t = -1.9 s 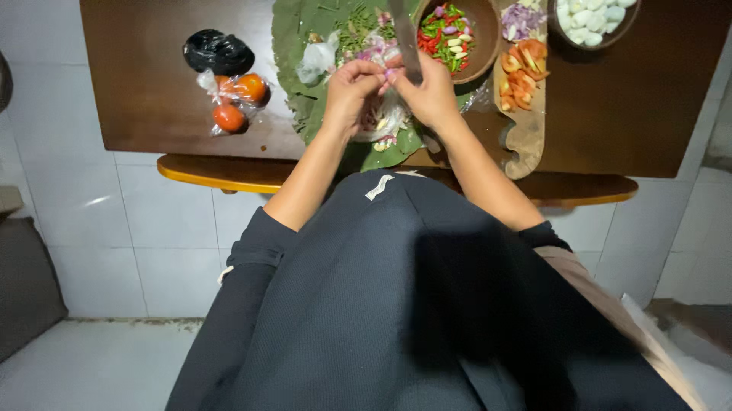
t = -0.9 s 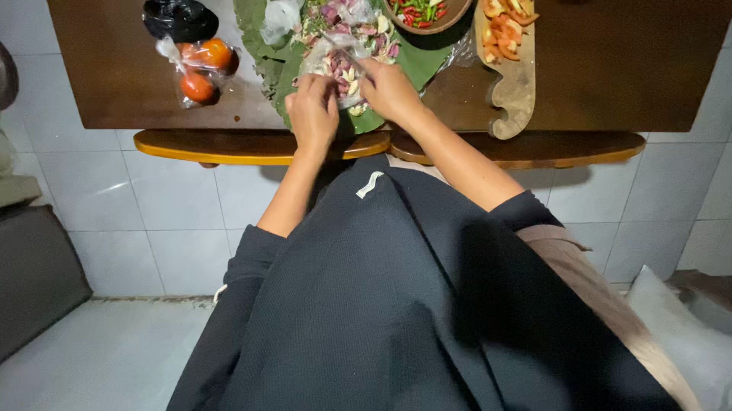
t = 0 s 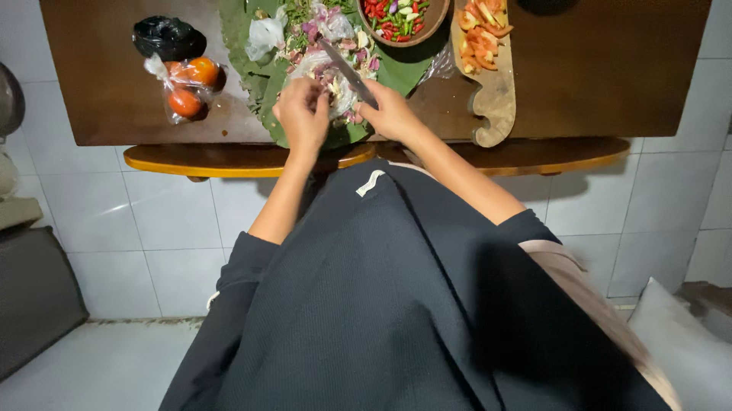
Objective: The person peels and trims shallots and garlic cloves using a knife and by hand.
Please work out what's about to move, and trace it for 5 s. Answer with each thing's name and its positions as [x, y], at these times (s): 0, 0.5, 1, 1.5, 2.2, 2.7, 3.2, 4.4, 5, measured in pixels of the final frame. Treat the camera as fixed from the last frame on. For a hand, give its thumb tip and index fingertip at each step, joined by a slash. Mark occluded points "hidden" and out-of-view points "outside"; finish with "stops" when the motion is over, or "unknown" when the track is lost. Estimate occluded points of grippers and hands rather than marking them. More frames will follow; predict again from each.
kitchen knife: [360, 87] [357, 61] [353, 64] [355, 62] [366, 63] [351, 66] [352, 62] [375, 59] [356, 68]
small purple shallot: [317, 94] [348, 72] [348, 70] [347, 70] [339, 66] [344, 68] [348, 70] [337, 64] [345, 67]
left hand: [325, 97]/[319, 93] [339, 71]/[339, 65] [342, 72]/[341, 69] [338, 70]/[328, 55] [339, 73]/[339, 61] [340, 72]/[339, 64] [344, 75]/[345, 67] [336, 68]/[334, 53] [342, 72]/[336, 61]
right hand: [352, 105]/[347, 84] [363, 85]/[363, 58] [361, 77]/[359, 58] [356, 75]/[359, 60] [361, 74]/[365, 60] [355, 80]/[354, 57] [355, 80]/[359, 68] [372, 75]/[372, 48] [355, 81]/[355, 60]

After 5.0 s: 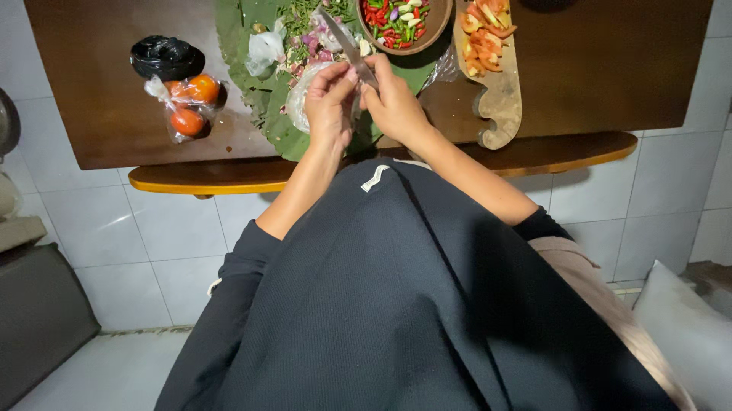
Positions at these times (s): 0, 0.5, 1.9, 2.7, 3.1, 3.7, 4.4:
small purple shallot: [352, 71] [364, 70] [368, 80] [363, 82] [362, 75] stops
left hand: [350, 75]/[343, 65] [361, 76]/[360, 64] [370, 86]/[364, 82] [356, 85]/[362, 74] [356, 77]/[353, 70] [359, 82]/[357, 75] [365, 79]/[363, 66]

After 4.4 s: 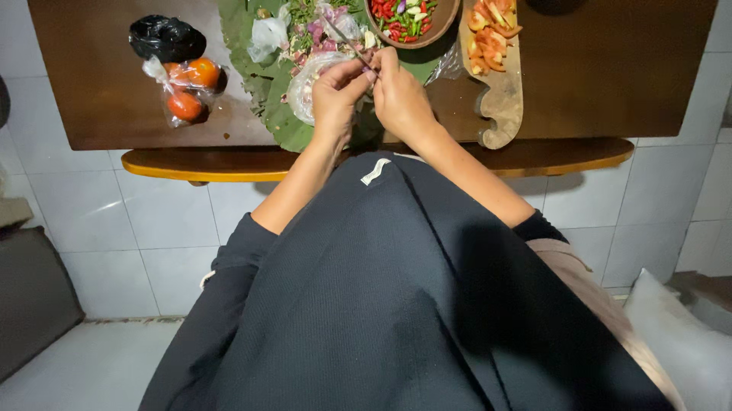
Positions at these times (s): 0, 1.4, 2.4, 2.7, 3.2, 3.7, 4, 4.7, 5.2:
kitchen knife: [369, 67] [385, 63] [419, 55] [354, 79] [344, 86] [342, 71] [305, 61] [296, 51] [298, 36]
small purple shallot: [371, 72] [352, 71] hidden hidden hidden hidden hidden hidden hidden
plump purple shallot: hidden hidden hidden hidden hidden [314, 79] [308, 59] [298, 53] [299, 49]
left hand: [369, 75]/[367, 62] [345, 76]/[348, 64] [361, 48]/[365, 35] [318, 89]/[321, 87] [323, 99]/[322, 90] [317, 80]/[313, 74] [302, 64]/[297, 49] [292, 55]/[287, 51] [297, 58]/[292, 50]
right hand: [377, 76]/[380, 59] [380, 66]/[379, 61] [402, 60]/[402, 41] [346, 92]/[340, 80] [337, 92]/[334, 80] [339, 81]/[332, 54] [312, 79]/[296, 42] [311, 68]/[295, 33] [305, 51]/[303, 32]

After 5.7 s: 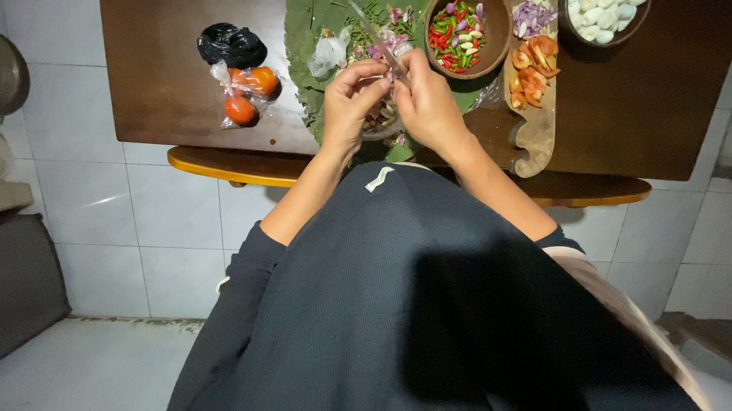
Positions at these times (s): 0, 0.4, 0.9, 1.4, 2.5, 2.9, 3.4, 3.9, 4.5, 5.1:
kitchen knife: [397, 69] [400, 68] [407, 59] [397, 63] [391, 71] [393, 73] [388, 78] [393, 74] [387, 81] [387, 82]
plump purple shallot: [389, 76] [387, 78] [378, 73] [375, 66] [377, 70] stops
left hand: [384, 83]/[383, 69] [384, 82]/[383, 70] [372, 76]/[373, 62] [373, 73]/[370, 57] [374, 78]/[373, 62] [372, 79]/[373, 61] [374, 80]/[369, 65] [372, 81]/[370, 63] [371, 83]/[355, 54] [371, 78]/[366, 66]
right hand: [400, 82]/[403, 67] [395, 84]/[396, 70] [398, 75]/[400, 61] [396, 75]/[393, 53] [389, 85]/[389, 63] [391, 88]/[391, 65] [387, 92]/[383, 70] [388, 88]/[387, 68] [388, 92]/[386, 68] [388, 96]/[385, 63]

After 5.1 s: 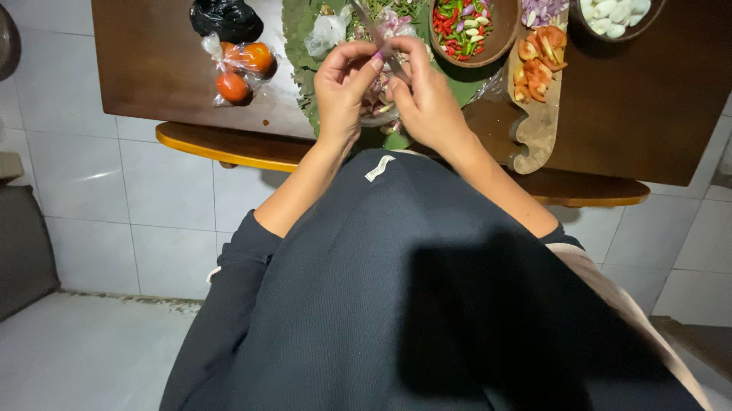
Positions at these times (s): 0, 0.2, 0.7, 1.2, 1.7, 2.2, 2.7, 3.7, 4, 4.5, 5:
right hand: [395, 81]/[394, 45] [397, 78]/[395, 53] [392, 83]/[390, 54] [396, 76]/[397, 55] [396, 79]/[396, 61] [395, 82]/[397, 60] [397, 80]/[397, 60] [394, 81]/[392, 52] [397, 73]/[398, 50] [397, 74]/[400, 50] [394, 77]/[393, 49]

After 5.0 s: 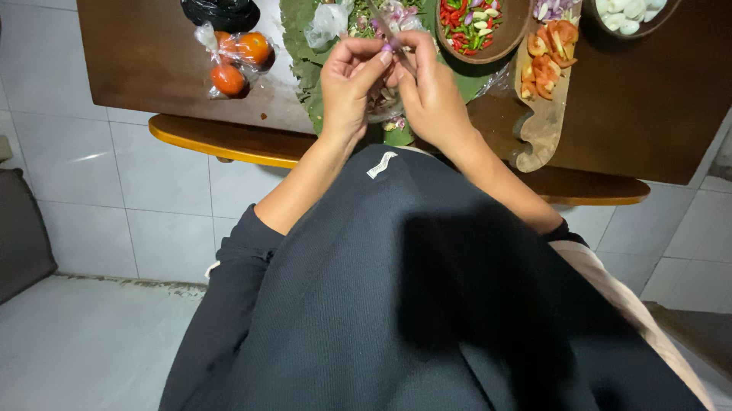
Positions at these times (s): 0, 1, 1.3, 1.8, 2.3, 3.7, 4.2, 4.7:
kitchen knife: [404, 59] [431, 28] [426, 43] [471, 58] [510, 65] [425, 88] [450, 78] [453, 76]
plump purple shallot: [388, 50] [376, 52] [385, 57] [461, 48] [539, 33] stops
small pinkish shallot: hidden hidden hidden hidden hidden hidden [419, 78] [437, 72]
left hand: [383, 55]/[379, 47] [372, 55]/[372, 45] [379, 60]/[377, 50] [431, 49]/[434, 44] [442, 62]/[447, 55] [394, 94]/[391, 78] [412, 78]/[410, 67] [429, 78]/[428, 70]
right hand: [401, 70]/[401, 40] [413, 30]/[419, 21] [416, 51]/[426, 12] [446, 56]/[449, 50] [488, 74]/[493, 55] [417, 101]/[421, 71] [442, 92]/[444, 64] [448, 90]/[451, 67]

